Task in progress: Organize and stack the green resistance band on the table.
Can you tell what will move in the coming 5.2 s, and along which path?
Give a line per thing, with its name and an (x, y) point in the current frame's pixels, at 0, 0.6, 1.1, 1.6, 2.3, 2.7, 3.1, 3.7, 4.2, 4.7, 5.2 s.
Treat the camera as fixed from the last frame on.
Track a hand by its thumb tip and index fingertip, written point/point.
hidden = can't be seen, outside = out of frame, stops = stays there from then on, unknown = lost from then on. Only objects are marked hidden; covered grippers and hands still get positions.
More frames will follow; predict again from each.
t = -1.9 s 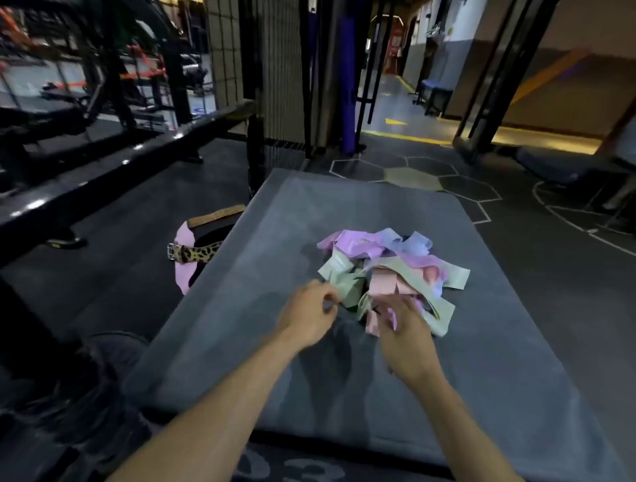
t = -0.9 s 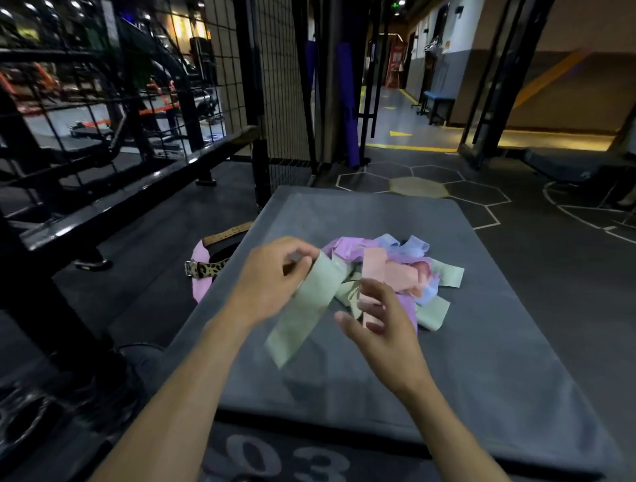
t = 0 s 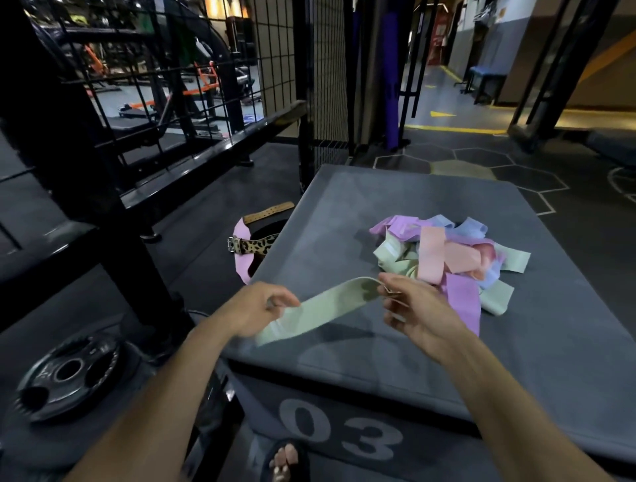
green resistance band: (320, 309) (322, 331) (311, 317) (299, 292) (288, 278) (281, 270) (296, 265) stops
green resistance band: (390, 250) (390, 250) (390, 250) (390, 250) (390, 250) (389, 245) (389, 239) (423, 173) (384, 251) (383, 263) (347, 323)
left hand: (280, 311)/(297, 307) (292, 341)/(293, 331) (283, 329)/(285, 322) (286, 317)/(286, 306) (300, 314)/(294, 304) (302, 311)/(295, 308) (317, 305)/(310, 302) (338, 277)/(336, 276) (386, 311)/(386, 283) (323, 282)/(317, 280) (342, 276)/(335, 270)
right hand: (380, 281)/(375, 279) (370, 311)/(370, 290) (369, 292)/(373, 282) (337, 242)/(332, 242) (308, 248)/(301, 244) (368, 246)/(356, 239) (394, 227)/(390, 229) (461, 119)/(467, 116) (408, 144)/(413, 146) (458, 219)/(459, 213) (400, 318)/(403, 321)

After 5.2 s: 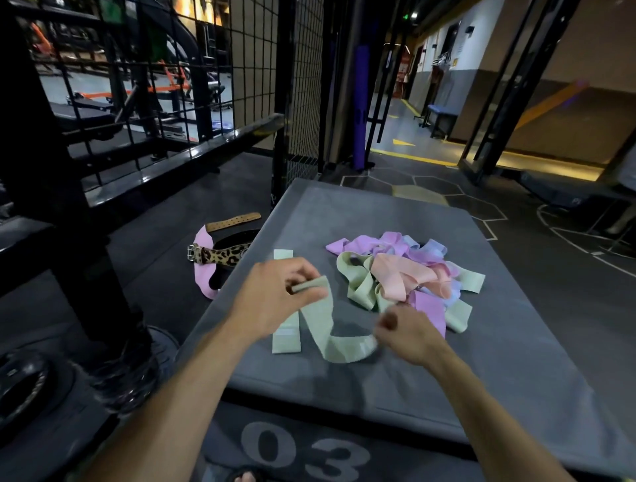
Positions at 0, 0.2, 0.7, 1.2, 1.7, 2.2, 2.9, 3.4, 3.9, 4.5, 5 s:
green resistance band: (328, 340) (320, 312) (328, 286) (300, 254) (281, 284) (274, 288) (275, 287) (269, 283) (282, 284) stops
green resistance band: (358, 280) (358, 280) (358, 280) (358, 280) (358, 280) (358, 280) (358, 280) (358, 280) (358, 280) (356, 274) (402, 334)
left hand: (326, 292)/(319, 286) (333, 279)/(329, 274) (326, 289)/(319, 270) (302, 317)/(301, 327) (282, 324)/(265, 316) (277, 319)/(272, 320) (291, 317)/(271, 313) (293, 327)/(264, 309) (297, 307)/(267, 306) (318, 322)/(297, 323) (390, 353)/(381, 310)
right hand: (376, 335)/(379, 339) (344, 273)/(337, 268) (334, 230)/(333, 227) (326, 172)/(325, 168) (300, 226)/(298, 223) (288, 245)/(284, 245) (289, 248)/(286, 251) (289, 247)/(286, 250) (334, 248)/(336, 251) (386, 288)/(381, 286) (406, 276)/(407, 276)

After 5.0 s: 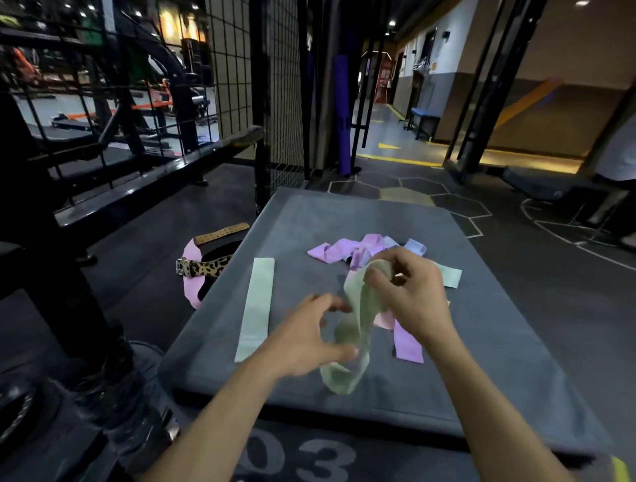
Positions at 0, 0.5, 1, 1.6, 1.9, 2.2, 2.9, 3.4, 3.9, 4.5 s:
green resistance band: (356, 328) (368, 336) (370, 343) (335, 337) (331, 339) (324, 334) (321, 336) (307, 306) (278, 259) (252, 300)
left hand: (361, 350)/(352, 309) (362, 347)/(359, 343) (347, 334)/(348, 355) (336, 253)/(366, 269) (343, 278)/(332, 295) (328, 272)/(324, 287) (324, 254)/(325, 247) (315, 329)/(316, 317) (275, 334)/(268, 342) (241, 333)/(240, 330)
right hand: (372, 275)/(372, 275) (384, 276)/(389, 288) (391, 286)/(398, 296) (358, 277)/(335, 270) (335, 290)/(328, 274) (333, 291)/(329, 290) (337, 272)/(333, 270) (328, 236)/(327, 232) (302, 181)/(302, 180) (267, 258)/(266, 256)

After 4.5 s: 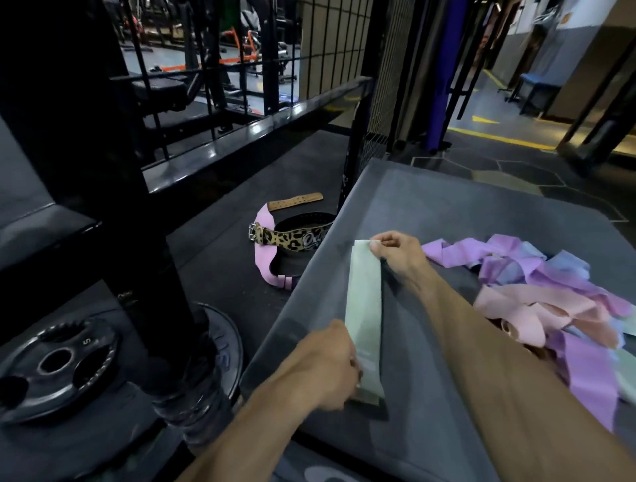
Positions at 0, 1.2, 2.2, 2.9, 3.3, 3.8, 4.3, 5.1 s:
green resistance band: (365, 313) (363, 308) (407, 327) stops
green resistance band: hidden hidden hidden (578, 326) (630, 311) outside (549, 412) (532, 329)
left hand: (350, 359)/(347, 353) (388, 370)/(353, 337) (483, 369)/(442, 350) (507, 384)/(468, 369) (516, 381)/(490, 366) (608, 327)/(604, 332) (609, 389)/(580, 401) (401, 350)/(410, 350)
right hand: (371, 250)/(372, 248) (354, 248)/(364, 246) (504, 326)/(505, 325) (610, 318)/(607, 309) outside outside (628, 319)/(613, 289) outside

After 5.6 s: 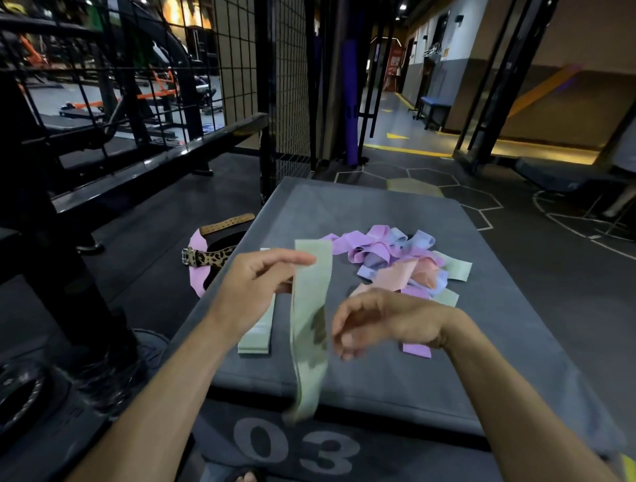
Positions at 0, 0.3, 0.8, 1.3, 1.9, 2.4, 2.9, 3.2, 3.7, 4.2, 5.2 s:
green resistance band: (309, 326) (307, 335) (307, 280) (264, 263) (254, 283) (253, 295) (257, 289) (256, 288) (262, 284) stops
green resistance band: (446, 298) (446, 298) (446, 298) (446, 298) (446, 298) (446, 298) (446, 298) (446, 298) (446, 298) (444, 303) (467, 267)
left hand: (290, 266)/(311, 260) (312, 283)/(316, 282) (301, 341)/(309, 336) (254, 322)/(251, 320) (250, 318)/(242, 314) (244, 329)/(236, 334) (275, 320)/(249, 306) (274, 323)/(249, 307) (285, 300)/(255, 296) (361, 320)/(336, 315) (364, 311)/(345, 307)
right hand: (344, 345)/(335, 338) (342, 262)/(338, 267) (334, 205)/(336, 207) (295, 195)/(294, 199) (275, 236)/(275, 238) (272, 248)/(272, 248) (260, 249)/(267, 244) (260, 248)/(267, 244) (286, 243)/(297, 241) (443, 324)/(443, 318) (517, 256)/(510, 257)

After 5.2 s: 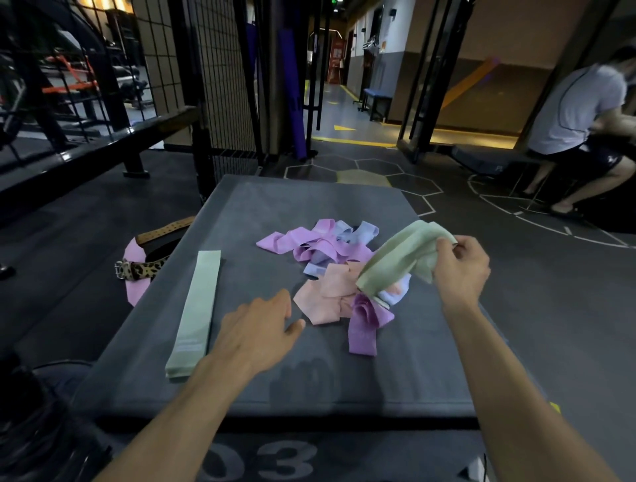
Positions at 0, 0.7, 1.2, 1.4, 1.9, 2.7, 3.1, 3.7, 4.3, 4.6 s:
green resistance band: (402, 256) (292, 286) (236, 318) (226, 315) (236, 312) (232, 313) (227, 309) (189, 284) (168, 295) (172, 299)
left hand: (304, 313)/(284, 312) (297, 306)/(297, 304) (255, 276)/(271, 291) (252, 272)/(264, 284) (238, 281)/(256, 304) (225, 317)/(229, 318) (216, 331)/(225, 354) (163, 338)/(168, 346) (180, 336)/(173, 340) (181, 338)/(179, 339)
right hand: (445, 241)/(440, 243) (335, 235)/(337, 245) (297, 292)/(278, 297) (268, 266)/(244, 283) (250, 293)/(252, 291) (302, 298)/(296, 295) (313, 249)/(309, 256) (278, 220)/(273, 225) (210, 246)/(210, 243) (210, 255)/(210, 252)

